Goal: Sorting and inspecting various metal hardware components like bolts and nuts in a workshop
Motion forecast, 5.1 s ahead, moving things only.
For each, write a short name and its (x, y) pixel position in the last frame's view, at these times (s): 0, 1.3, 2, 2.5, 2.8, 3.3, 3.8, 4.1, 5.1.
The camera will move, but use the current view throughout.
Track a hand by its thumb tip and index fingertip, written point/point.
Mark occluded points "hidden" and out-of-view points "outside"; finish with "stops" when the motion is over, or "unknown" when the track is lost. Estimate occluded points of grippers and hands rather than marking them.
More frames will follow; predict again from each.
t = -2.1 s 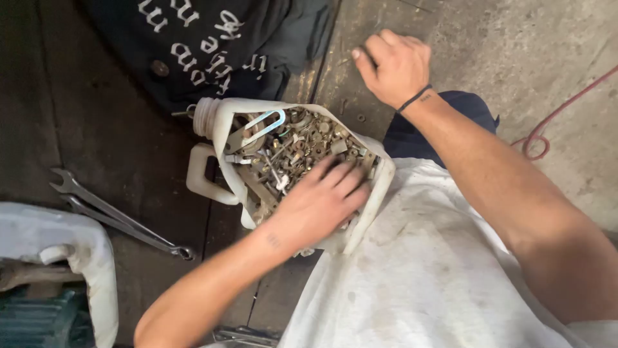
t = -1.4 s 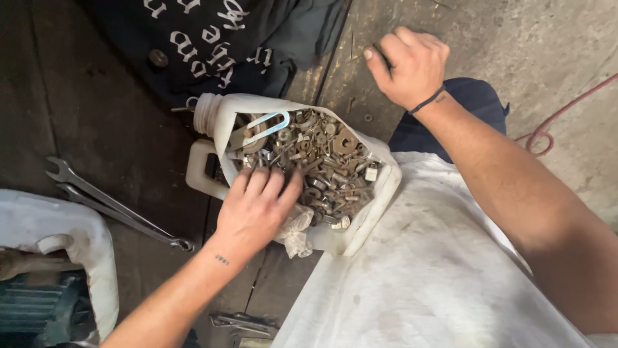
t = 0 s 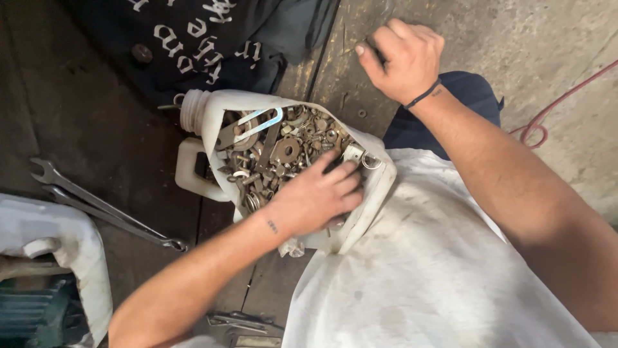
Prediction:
left hand: (337, 223)/(363, 197) (267, 178)/(276, 164) (260, 159)/(222, 107) (344, 188)/(309, 154) (326, 196)/(320, 180) (354, 200)/(318, 173) (290, 182)/(256, 156) (308, 181)/(262, 149) (301, 136)/(223, 108)

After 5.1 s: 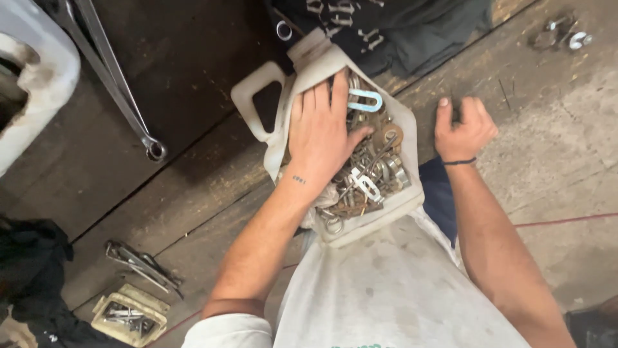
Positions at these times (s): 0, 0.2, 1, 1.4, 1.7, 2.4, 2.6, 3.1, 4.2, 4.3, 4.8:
small dark metal part: (456, 112) (455, 112) (455, 113) (454, 112) (455, 110) (454, 114) (454, 114) (453, 113) (459, 124) (464, 120) (481, 58)
shiny blue slotted bracket: (362, 100) (368, 112) (369, 186) (369, 186) (369, 186) (369, 186) (369, 186) (369, 186) (369, 186) (369, 186) (348, 156)
left hand: (369, 134)/(342, 68) (365, 135)/(349, 78) (374, 127)/(353, 79) (391, 177)/(379, 143) (374, 174)/(379, 162) (378, 179)/(366, 127) (390, 199)/(385, 149) (369, 156)/(372, 125) (343, 171)/(310, 134) (351, 165)/(311, 132) (363, 145)/(317, 146)
right hand: (448, 98)/(458, 117) (447, 97)/(457, 115) (447, 99)/(455, 115) (445, 99)/(455, 116) (445, 98)/(455, 116) (446, 100)/(455, 116) (445, 100)/(454, 114) (444, 100)/(457, 120) (442, 113)/(453, 125) (446, 113)/(454, 123) (463, 70)/(466, 74)

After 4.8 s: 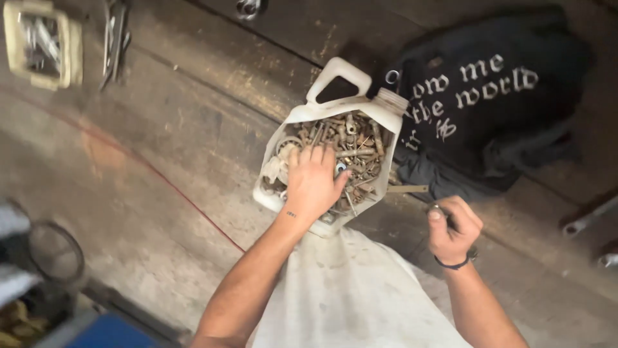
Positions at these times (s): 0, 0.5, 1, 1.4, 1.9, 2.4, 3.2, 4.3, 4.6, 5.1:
small dark metal part: (444, 213) (370, 178) (368, 182) (379, 176) (372, 177) (371, 177) (362, 175) (197, 262) (132, 271) (74, 258)
shiny blue slotted bracket: (341, 169) (336, 183) hidden hidden hidden hidden hidden hidden hidden hidden
crumpled beige plastic bag: (276, 169) (280, 176) hidden hidden hidden (345, 178) (336, 168) stops
small spoked wheel: hidden (325, 141) (338, 144) (370, 155) (385, 140) stops
left hand: (348, 177)/(331, 144) (334, 188)/(325, 169) (350, 176)/(330, 146) (349, 184)/(348, 153) (366, 195)/(354, 161) (321, 174)/(323, 162) (264, 173)/(263, 162) (205, 259)/(194, 231) (123, 272)/(130, 258) (77, 260)/(83, 254)
right hand: (433, 207)/(429, 212) (361, 179)/(363, 180) (357, 185)/(363, 182) (374, 180)/(375, 179) (363, 183)/(369, 180) (363, 182)/(368, 180) (356, 179)/(363, 179) (196, 268)/(199, 259) (134, 282)/(142, 273) (64, 262)/(77, 252)

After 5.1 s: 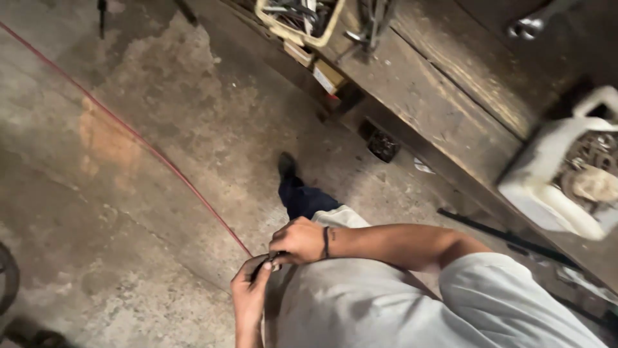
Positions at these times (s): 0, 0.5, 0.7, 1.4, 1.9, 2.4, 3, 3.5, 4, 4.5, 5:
green rectangular tub of bolts and nuts: (382, 146) (382, 146) (382, 146) hidden hidden (352, 205) (408, 222) (464, 127) (481, 115) (487, 108) (487, 108)
small dark metal part: (268, 261) (190, 213) (203, 197) (392, 97) (417, 107) (405, 102) (421, 80) (413, 72) (436, 92) (456, 66) (473, 95)
left hand: (267, 264)/(269, 258) (191, 212)/(198, 213) (208, 201)/(211, 198) (395, 99)/(393, 94) (426, 103)/(414, 104) (411, 105)/(407, 99) (426, 86)/(424, 85) (420, 77)/(416, 79) (438, 101)/(445, 92) (456, 77)/(465, 71) (474, 106)/(479, 99)
right hand: (272, 264)/(278, 253) (226, 193)/(236, 181) (278, 212)/(288, 213) (367, 158)/(363, 161) (382, 101)/(380, 100) (356, 211)/(359, 212) (390, 247)/(393, 250) (461, 152)/(448, 158) (492, 145)/(491, 144) (484, 145)/(483, 147) (475, 111)/(479, 110)

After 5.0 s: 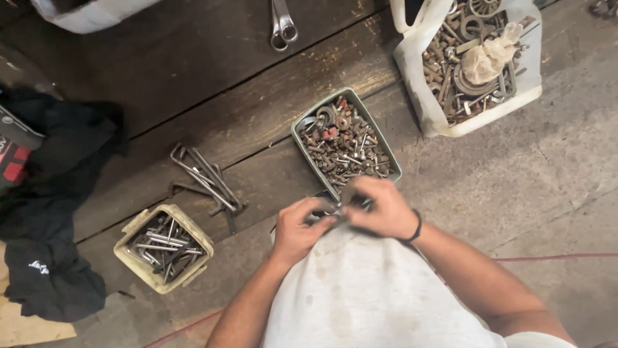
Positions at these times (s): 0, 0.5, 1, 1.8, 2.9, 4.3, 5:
small dark metal part: (324, 214) (335, 223) (330, 218) (274, 177) stops
left hand: (335, 219)/(331, 210) (347, 229)/(337, 217) (343, 226)/(334, 213) (281, 178)/(274, 171) (284, 175)/(275, 172) stops
right hand: (340, 212)/(342, 199) (349, 225)/(347, 221) (350, 210)/(345, 207) (380, 167)/(380, 161) (332, 174)/(345, 137) (349, 190)/(372, 159) (343, 194)/(350, 158)

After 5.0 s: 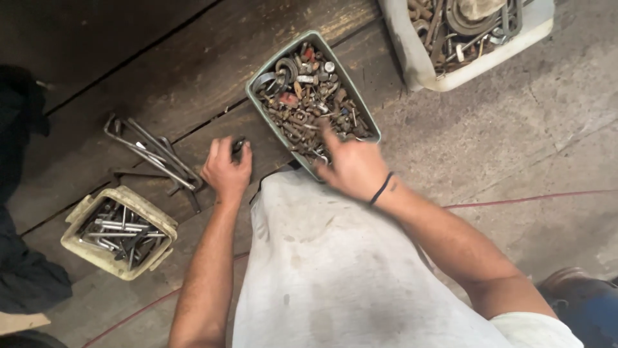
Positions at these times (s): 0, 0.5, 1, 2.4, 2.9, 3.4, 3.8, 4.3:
right hand: (312, 168)/(319, 124) (310, 168)/(336, 120) (354, 175)/(351, 166) (285, 152)/(277, 121) (304, 160)/(288, 127) (316, 157)/(328, 141) (294, 154)/(281, 121) (316, 143)/(315, 126)

